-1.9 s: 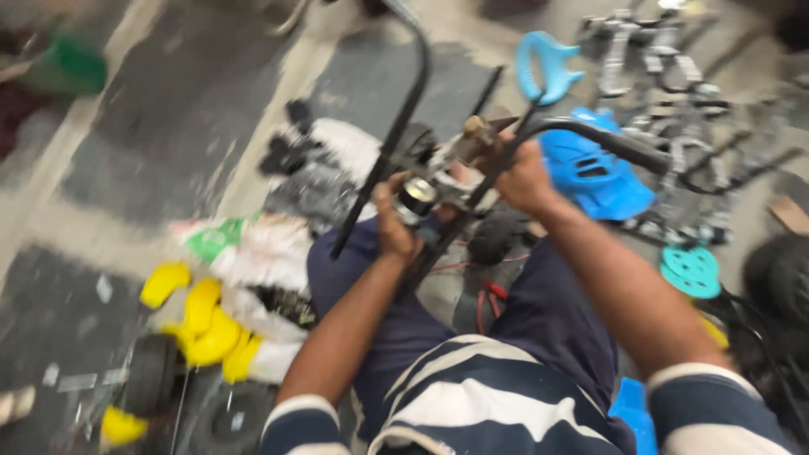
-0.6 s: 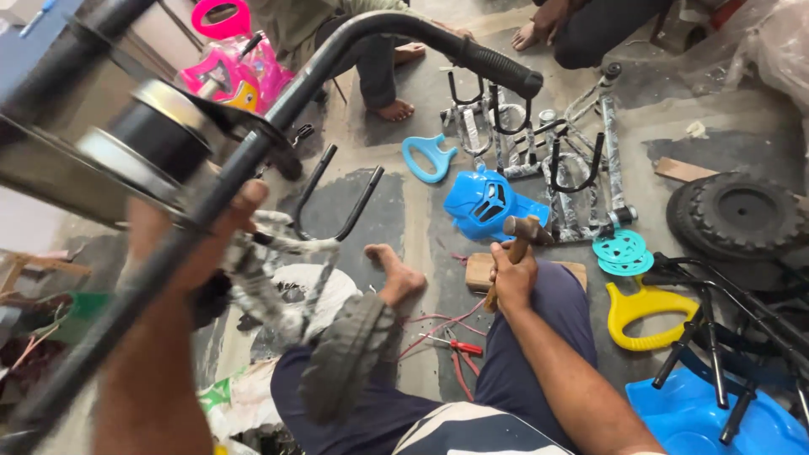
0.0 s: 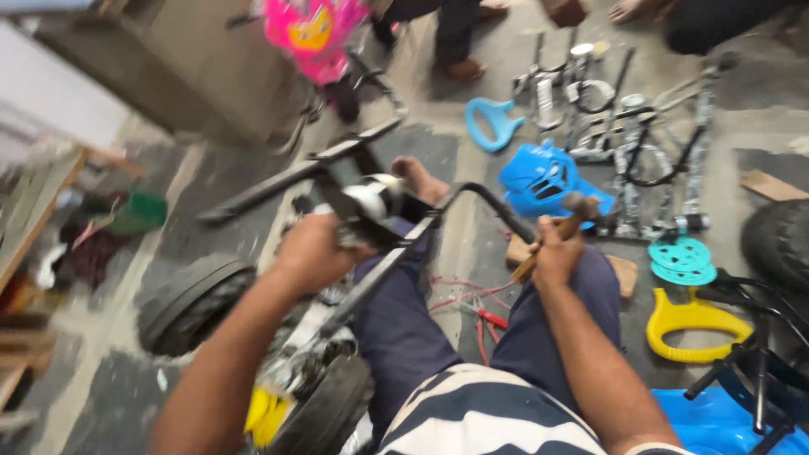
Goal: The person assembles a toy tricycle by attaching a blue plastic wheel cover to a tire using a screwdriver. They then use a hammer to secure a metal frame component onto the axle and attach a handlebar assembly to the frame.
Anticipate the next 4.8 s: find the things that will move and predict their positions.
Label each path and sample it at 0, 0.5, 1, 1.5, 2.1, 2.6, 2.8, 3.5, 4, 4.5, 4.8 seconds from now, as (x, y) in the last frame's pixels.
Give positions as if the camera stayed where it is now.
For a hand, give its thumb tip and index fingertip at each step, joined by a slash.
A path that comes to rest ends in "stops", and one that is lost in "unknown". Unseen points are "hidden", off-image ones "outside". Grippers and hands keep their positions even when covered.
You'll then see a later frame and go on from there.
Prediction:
tricycle frame with black handlebar and wheels: (335, 259) (321, 317) (370, 301) (385, 319) stops
hammer with wooden handle: (560, 231) (601, 242) (545, 300) (568, 353) (567, 360) (639, 317) (602, 297) (607, 328) (601, 326) (601, 321) (599, 329)
left hand: (367, 253)/(363, 229) (404, 287)/(401, 264) (453, 287)/(443, 256) (490, 316)/(470, 291) (496, 326)/(472, 308) (496, 330)/(472, 311) stops
right hand: (545, 221)/(555, 223) (571, 231)/(586, 232) (511, 313)/(514, 278) (522, 342)/(528, 327) (520, 357)/(527, 350) (601, 323)/(609, 313) (591, 305)/(594, 287) (564, 296)/(566, 303) (564, 292)/(563, 302) (561, 299)/(562, 308) (566, 318)/(569, 328)

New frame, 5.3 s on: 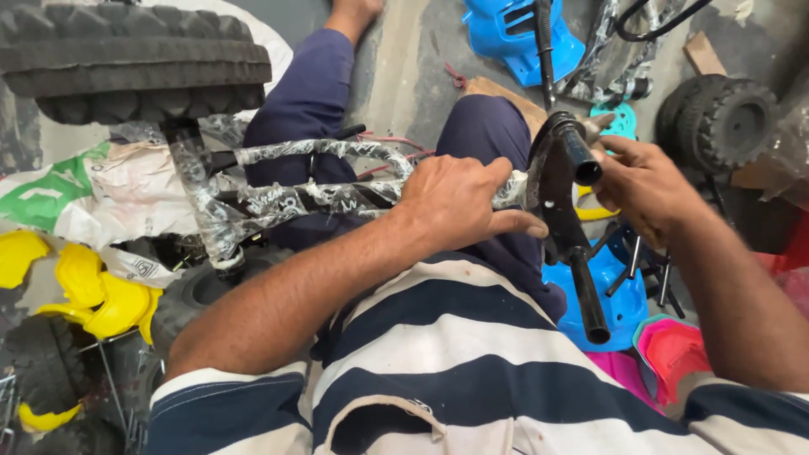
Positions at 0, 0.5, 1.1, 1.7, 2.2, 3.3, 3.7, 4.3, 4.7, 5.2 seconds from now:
tricycle frame with black handlebar and wheels: (360, 197) (358, 196) (357, 193) (345, 194) (460, 222) (440, 225) (434, 224) (415, 199) (306, 189) (311, 162)
hammer with wooden handle: (613, 171) (632, 153) (611, 197) (600, 192) (589, 158) (499, 190) (501, 191) (531, 160) (494, 169) (480, 226)
left hand: (542, 234)/(484, 194) (540, 236)/(484, 193) (537, 237)/(482, 189) (525, 241)/(469, 185) (488, 294)/(462, 192) (473, 222)/(435, 187) (478, 222)/(425, 183) (461, 197)/(406, 171) (483, 190)/(426, 154) (492, 175)/(439, 143)
right hand: (592, 156)/(580, 160) (608, 148)/(602, 153) (575, 178)/(566, 184) (570, 187)/(572, 179) (589, 181)/(580, 163) (509, 199)/(496, 180) (545, 178)/(517, 167) (529, 173)/(523, 156) (488, 171)/(486, 151) (482, 184)/(480, 180)

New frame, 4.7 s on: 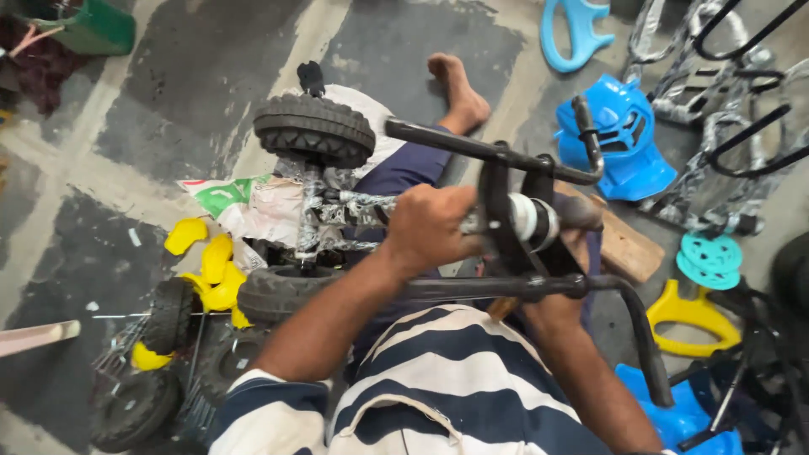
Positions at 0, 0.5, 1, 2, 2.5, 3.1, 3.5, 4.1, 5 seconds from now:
tricycle frame with black handlebar and wheels: (379, 212) (391, 201) (392, 205) (389, 225) (396, 231) (394, 226) (389, 220) (410, 231) (390, 218)
hammer with wooden handle: (550, 240) (536, 294) (581, 332) (629, 337) (633, 333) (625, 318) (610, 399) (563, 282) (544, 275)
left hand: (509, 238)/(472, 206) (527, 233)/(488, 203) (519, 208)/(483, 188) (528, 310)/(501, 234) (532, 313)/(495, 244) (535, 301)/(490, 243) (531, 277)/(496, 215) (512, 251)/(495, 211) (509, 265)/(475, 210)
right hand: (543, 240)/(546, 224) (542, 254)/(543, 252) (547, 309)/(568, 294) (588, 319)/(590, 301) (558, 305)/(571, 287) (562, 305)/(576, 296) (565, 356)/(586, 331) (561, 267)/(556, 261) (532, 268)/(529, 261)

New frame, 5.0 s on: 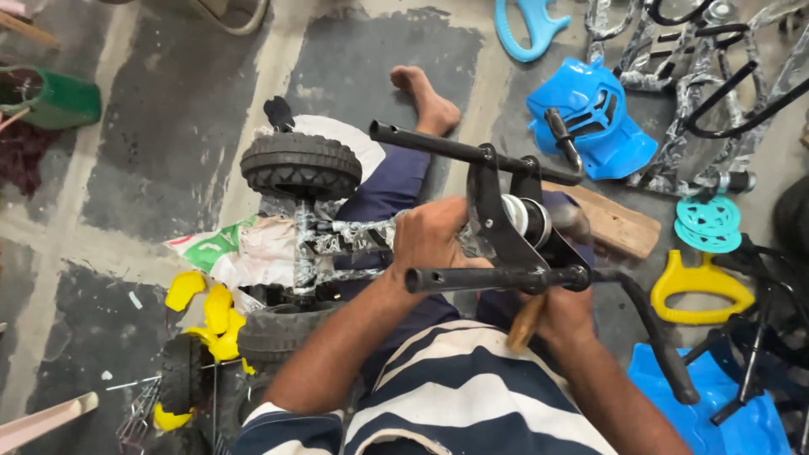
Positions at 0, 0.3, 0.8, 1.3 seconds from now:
hammer with wooden handle: (546, 272) (561, 279) (558, 323) (566, 331)
left hand: (508, 269)/(466, 216) (523, 286)/(474, 231) (536, 270)/(482, 229) (532, 268)/(483, 229)
right hand: (533, 266)/(529, 259) (564, 253)/(552, 238) (549, 283)/(541, 277) (556, 290)/(556, 288)

